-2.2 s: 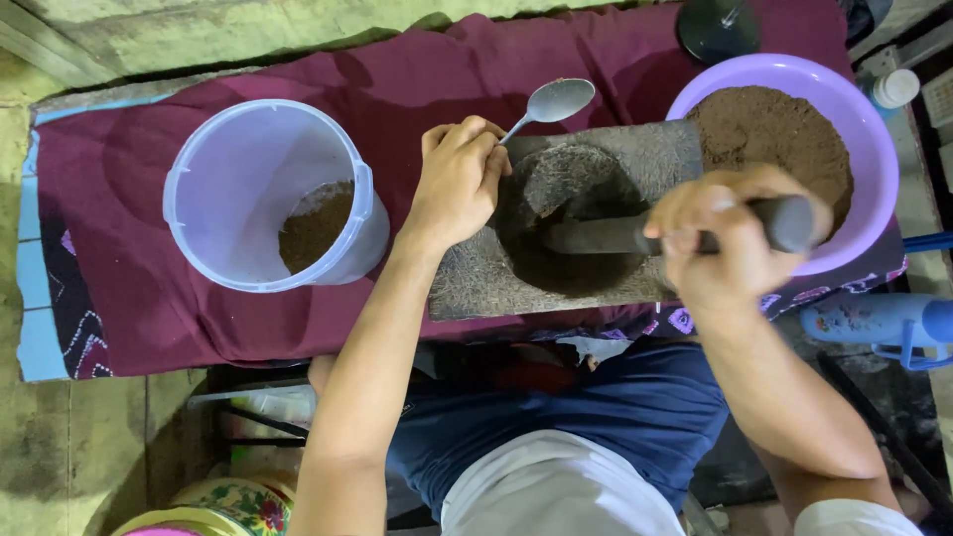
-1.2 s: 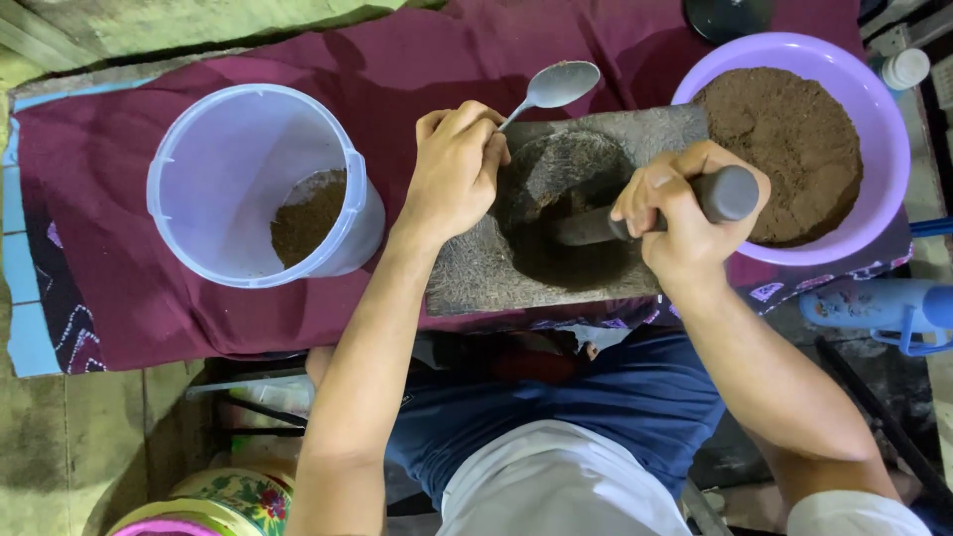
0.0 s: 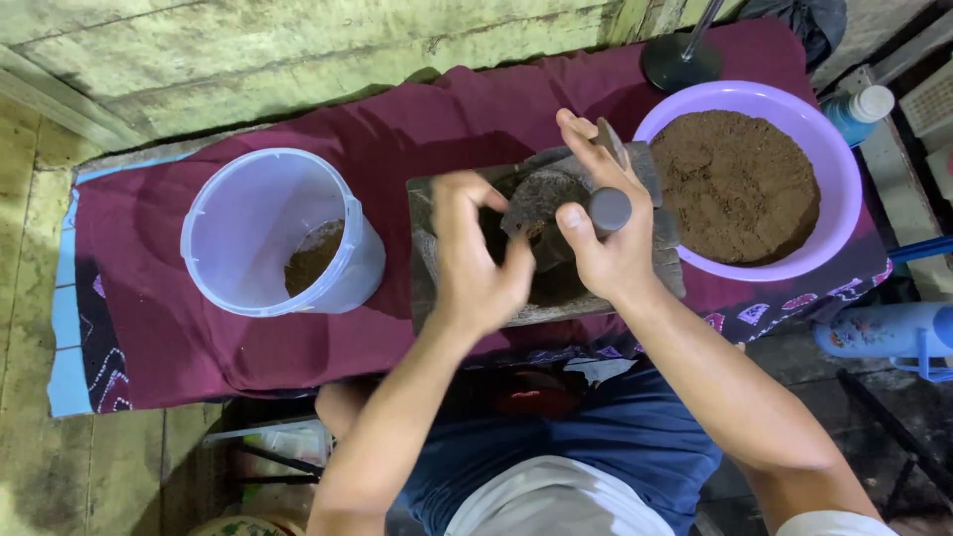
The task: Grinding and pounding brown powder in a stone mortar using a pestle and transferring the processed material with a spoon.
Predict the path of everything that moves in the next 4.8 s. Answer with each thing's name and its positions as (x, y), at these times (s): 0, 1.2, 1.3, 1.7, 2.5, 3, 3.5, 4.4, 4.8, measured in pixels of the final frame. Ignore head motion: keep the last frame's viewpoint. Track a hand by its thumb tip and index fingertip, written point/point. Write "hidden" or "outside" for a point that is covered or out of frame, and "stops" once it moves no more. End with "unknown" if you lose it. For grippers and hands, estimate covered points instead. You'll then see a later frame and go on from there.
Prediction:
dark gray pestle: (599, 217) (386, 297) (386, 299) (390, 297) (397, 301) (393, 299) stops
metal spoon: (599, 146) (574, 201) (584, 207) (582, 225) (586, 240) (589, 231) (591, 232) (582, 235) (593, 220)
left hand: (517, 234)/(505, 206) (270, 313)/(300, 314) (271, 318)/(306, 320) (280, 316)/(312, 321) (286, 324)/(314, 330) (285, 321)/(313, 325) (283, 320)/(311, 325) (282, 317)/(307, 323) (293, 309)/(302, 312)
right hand: (561, 207)/(563, 119) (544, 207)/(555, 204) (549, 211)/(558, 207) (551, 220)/(560, 232) (550, 235)/(566, 260) (554, 222)/(571, 245) (560, 222)/(574, 247) (546, 234)/(555, 252) (563, 210)/(576, 237)

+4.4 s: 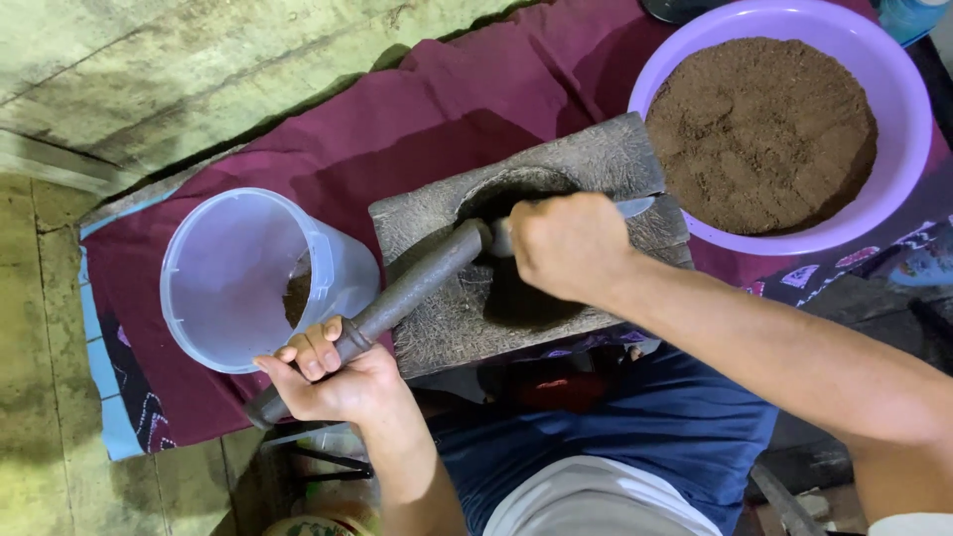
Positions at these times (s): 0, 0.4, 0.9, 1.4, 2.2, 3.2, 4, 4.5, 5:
dark gray pestle: (375, 320) (374, 314) (377, 320) (377, 325) (383, 322) (386, 328) (387, 332) (392, 340) (389, 332)
metal spoon: (569, 222) (577, 206) (577, 209) (573, 211) (582, 200) (588, 203) (579, 211) (581, 209) (581, 190)
left hand: (263, 360)/(286, 364) (273, 349)/(282, 351) (241, 381)/(287, 373) (255, 379)/(296, 385) (241, 408)/(289, 368) (260, 380)/(306, 391) (263, 386)/(310, 396) (271, 405)/(319, 404) (268, 378)/(308, 389)
right hand: (528, 227)/(542, 245) (542, 200)/(561, 228) (537, 206)/(560, 229) (534, 210)/(552, 236) (543, 196)/(566, 224) (533, 202)/(562, 225) (529, 213)/(562, 241) (523, 204)/(553, 228) (526, 207)/(558, 220)

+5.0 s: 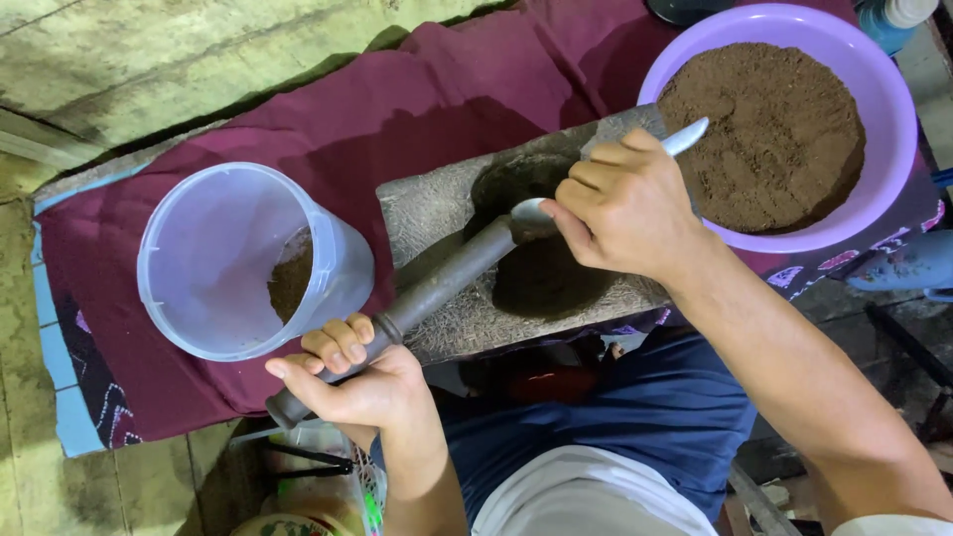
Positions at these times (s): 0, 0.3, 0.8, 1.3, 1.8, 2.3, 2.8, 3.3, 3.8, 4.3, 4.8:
dark gray pestle: (399, 319) (400, 317) (399, 317) (402, 311) (388, 318) (386, 323) (392, 327) (392, 320) (373, 295) (376, 284) (377, 306)
metal spoon: (605, 176) (602, 167) (597, 177) (618, 155) (608, 217) (608, 215) (599, 221) (593, 211) (598, 202) (592, 197) (585, 188)
left hand: (273, 366)/(315, 377) (273, 363)/(316, 376) (270, 361)/(315, 374) (262, 356)/(299, 374) (262, 367)/(294, 385) (261, 379)/(296, 392) (274, 389)/(308, 392) (281, 385)/(310, 390) (275, 326)/(267, 330) (280, 301)/(274, 327) (221, 370)/(272, 375)
right hand: (546, 192)/(578, 206) (545, 197)/(571, 202) (543, 211)/(571, 219) (562, 177)/(584, 182) (560, 222)/(586, 231) (560, 209)/(589, 223) (558, 207)/(575, 219) (549, 203)/(574, 220) (563, 175)/(582, 209) (556, 172)/(572, 201) (554, 167)/(570, 192)

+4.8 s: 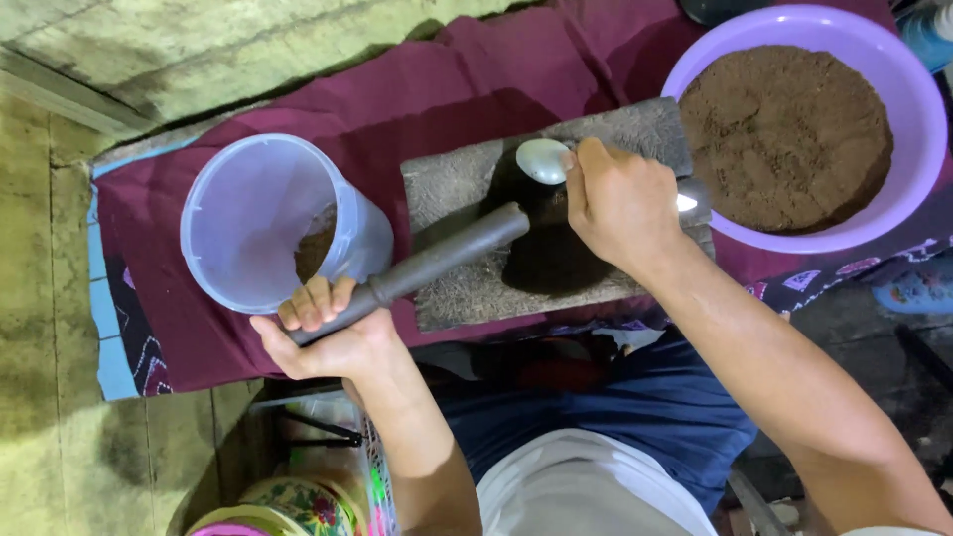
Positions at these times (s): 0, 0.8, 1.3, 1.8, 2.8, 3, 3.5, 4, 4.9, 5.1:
metal spoon: (605, 180) (603, 205) (596, 212) (602, 185) (584, 187) (591, 197) (587, 206) (597, 197) (578, 211) (580, 198)
left hand: (249, 324)/(294, 334) (267, 337)/(296, 349) stops
right hand: (576, 158)/(590, 184) (561, 194)/(586, 216) (552, 205)/(573, 223) (562, 178)/(587, 201) (544, 183)/(564, 196) (552, 192)/(573, 205) (540, 197)/(559, 225) (548, 184)/(575, 209) (535, 201)/(551, 221) (535, 186)/(555, 207)

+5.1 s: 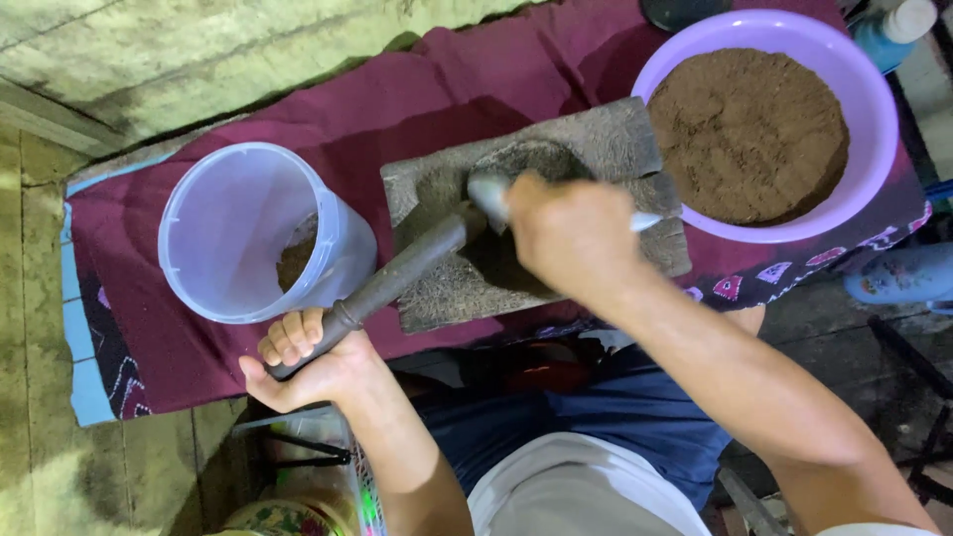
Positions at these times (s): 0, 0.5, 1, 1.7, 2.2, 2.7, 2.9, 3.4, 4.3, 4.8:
dark gray pestle: (374, 292) (373, 298) (367, 312) (366, 304) (367, 295) (362, 295) (367, 299) (351, 208) (417, 127) (438, 118)
metal spoon: (560, 207) (576, 201) (572, 219) (578, 206) (575, 176) (570, 209) (576, 193) (584, 214) (587, 197) (581, 180)
left hand: (242, 361)/(277, 370) (234, 365)/(273, 369) (211, 407)/(272, 390) (216, 385)/(271, 382) (233, 368)/(270, 362) (225, 376)/(269, 360) (220, 377)/(271, 366) (163, 224)/(234, 233) (427, 46)/(423, 92) (460, 50)/(443, 101)
right hand: (516, 197)/(535, 217) (536, 193)/(557, 207) (528, 211)/(554, 236) (536, 202)/(567, 224) (574, 183)/(562, 181) (574, 198)/(576, 208) (595, 194)/(604, 200) (591, 208)/(602, 224) (603, 201)/(609, 201) (589, 169)/(595, 176)

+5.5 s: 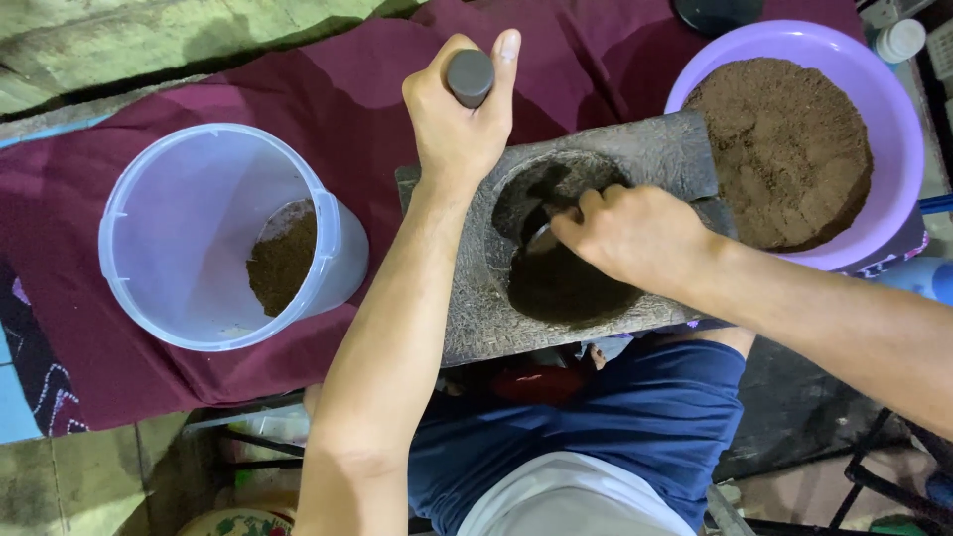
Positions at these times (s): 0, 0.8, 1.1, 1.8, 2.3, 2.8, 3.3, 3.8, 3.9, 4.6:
metal spoon: (584, 226) (600, 239) (605, 212) (608, 229) (611, 205) (592, 239) (626, 274) (612, 247) (601, 259) (586, 218)
right hand: (591, 221)/(585, 216) (613, 238)/(609, 229) (629, 203)/(629, 209) (624, 229)/(625, 227) (619, 199)/(625, 198) (614, 238)/(611, 232) (632, 270)/(628, 280) (632, 231)/(606, 237) (611, 257)/(606, 258) (601, 219)/(602, 212)

